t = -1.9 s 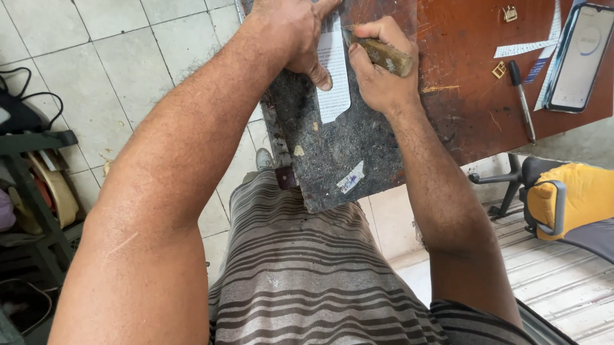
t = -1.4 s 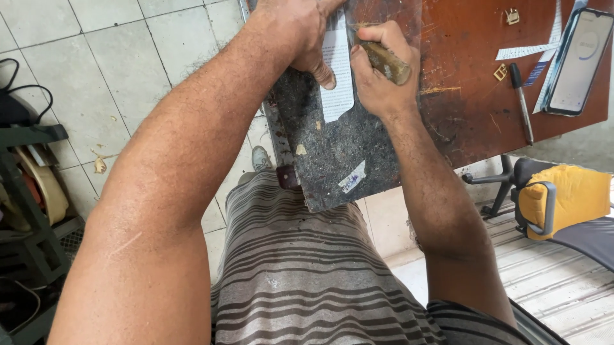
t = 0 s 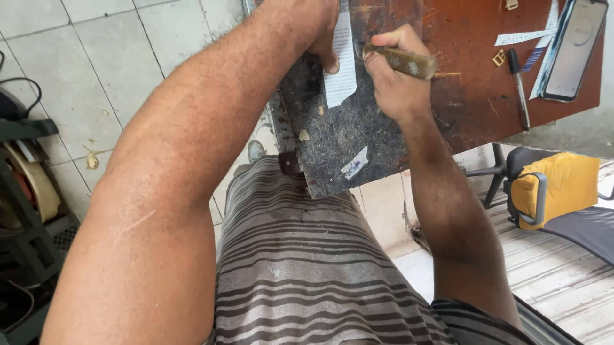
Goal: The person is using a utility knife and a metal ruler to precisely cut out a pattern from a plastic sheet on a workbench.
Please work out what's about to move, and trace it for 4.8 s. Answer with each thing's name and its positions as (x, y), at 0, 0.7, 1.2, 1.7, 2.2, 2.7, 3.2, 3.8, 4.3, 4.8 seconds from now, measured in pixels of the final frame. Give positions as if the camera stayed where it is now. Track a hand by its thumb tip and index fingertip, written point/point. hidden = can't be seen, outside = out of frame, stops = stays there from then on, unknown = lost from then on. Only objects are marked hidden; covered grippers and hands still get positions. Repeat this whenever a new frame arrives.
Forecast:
wooden-handled utility knife: (400, 60) (391, 63) (398, 55) (391, 74) (393, 95) (405, 158) (405, 21) outside outside outside
large clear plastic sheet: hidden hidden (386, 27) (386, 27) (386, 27) (386, 27) outside outside outside outside
left hand: (331, 76)/(320, 35) (322, 66)/(340, 23) (346, 64)/(347, 41) (349, 67)/(345, 38) (349, 69)/(342, 40) (349, 69)/(345, 40) (348, 69)/(342, 52) (347, 72)/(342, 46) (346, 74)/(344, 27) (348, 69)/(347, 22)
right hand: (368, 50)/(372, 49) (367, 55)/(369, 52) (371, 50)/(370, 48) (366, 61)/(369, 59) (366, 84)/(372, 80) (375, 147)/(376, 141) outside outside outside outside

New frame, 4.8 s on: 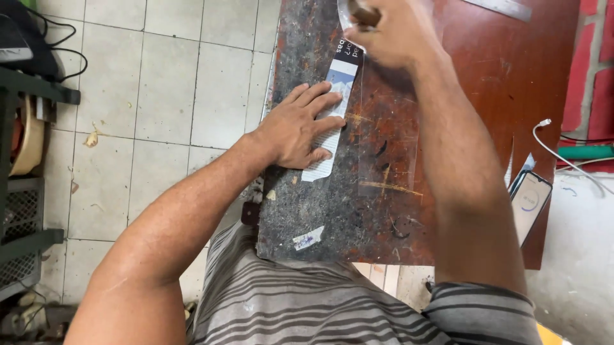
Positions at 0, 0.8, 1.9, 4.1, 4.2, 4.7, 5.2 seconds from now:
wooden-handled utility knife: (363, 13) (339, 32) hidden (375, 73) (372, 63) (429, 34) (392, 28)
large clear plastic sheet: (393, 86) (387, 92) hidden (391, 98) (391, 89) (388, 75) (388, 75)
left hand: (334, 155)/(346, 119) (332, 157)/(346, 121) (331, 158)/(343, 114) (334, 116)/(343, 75) (335, 117)/(345, 62) (333, 115)/(349, 58) (331, 111)/(351, 57)
right hand: (358, 28)/(363, 25) (364, 33)/(333, 20) unknown

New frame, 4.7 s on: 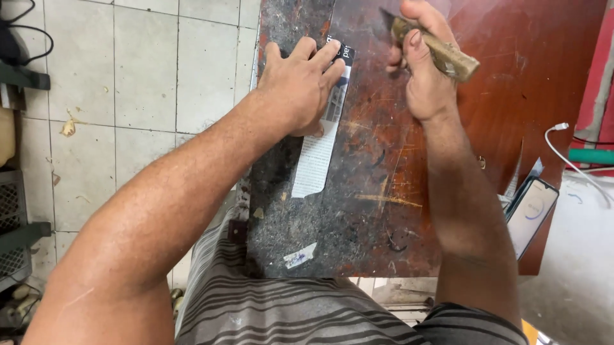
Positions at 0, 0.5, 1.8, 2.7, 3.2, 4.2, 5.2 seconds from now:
wooden-handled utility knife: (434, 48) (391, 35) (391, 35) (391, 38) (399, 37) (418, 53) (405, 63)
right hand: (404, 37)/(396, 21) (361, 37)/(356, 29) (364, 41)/(358, 35) (362, 44)/(356, 39) (367, 45)/(365, 40) (383, 57)/(383, 56) (371, 64)/(375, 62)

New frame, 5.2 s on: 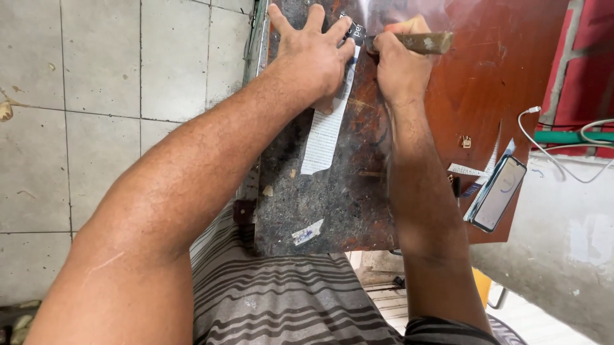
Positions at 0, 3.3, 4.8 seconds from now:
wooden-handled utility knife: (414, 43) (307, 178) (315, 198)
right hand: (381, 43)/(386, 41) (301, 177)/(323, 167) (326, 171)/(329, 175)

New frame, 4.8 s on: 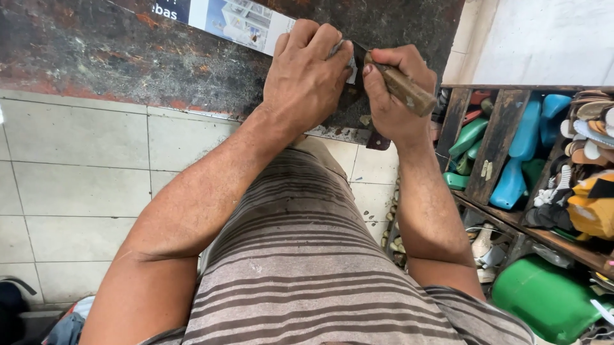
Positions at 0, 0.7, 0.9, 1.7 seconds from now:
wooden-handled utility knife: (397, 84) (384, 116) (389, 136) (395, 91)
right hand: (370, 65)/(373, 59) (362, 96)/(368, 87) (366, 114)/(371, 108) (367, 74)/(372, 63)

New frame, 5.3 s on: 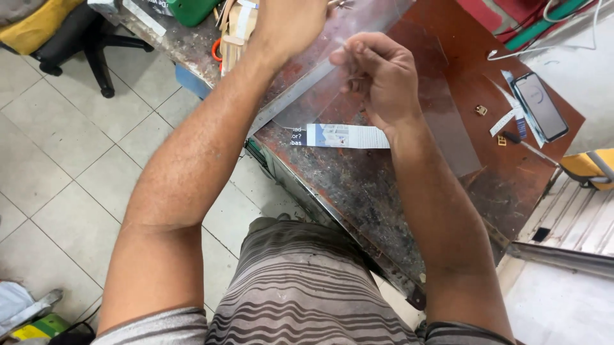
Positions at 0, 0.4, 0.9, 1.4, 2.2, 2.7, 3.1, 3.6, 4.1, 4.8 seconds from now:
clear plastic strip: (336, 53) (360, 69) (357, 104) (357, 111) (360, 116) (373, 118) (370, 120) (367, 131) (364, 130) (364, 123)
left hand: outside/(322, 15) (336, 64)/(355, 51) (350, 95)/(354, 78) (351, 110)/(351, 92) (343, 118)/(347, 101) (353, 132)/(353, 112) (360, 138)/(347, 113) (345, 136)/(344, 108) (359, 127)/(354, 102) (357, 129)/(338, 107)
right hand: (350, 45)/(344, 51) (376, 77)/(358, 79) (372, 109)/(387, 71) (370, 113)/(378, 80) (376, 104)/(384, 97) (388, 95)/(397, 99) (388, 100)/(397, 101) (388, 103)/(395, 106) (381, 115)/(385, 105) (368, 120)/(380, 117)

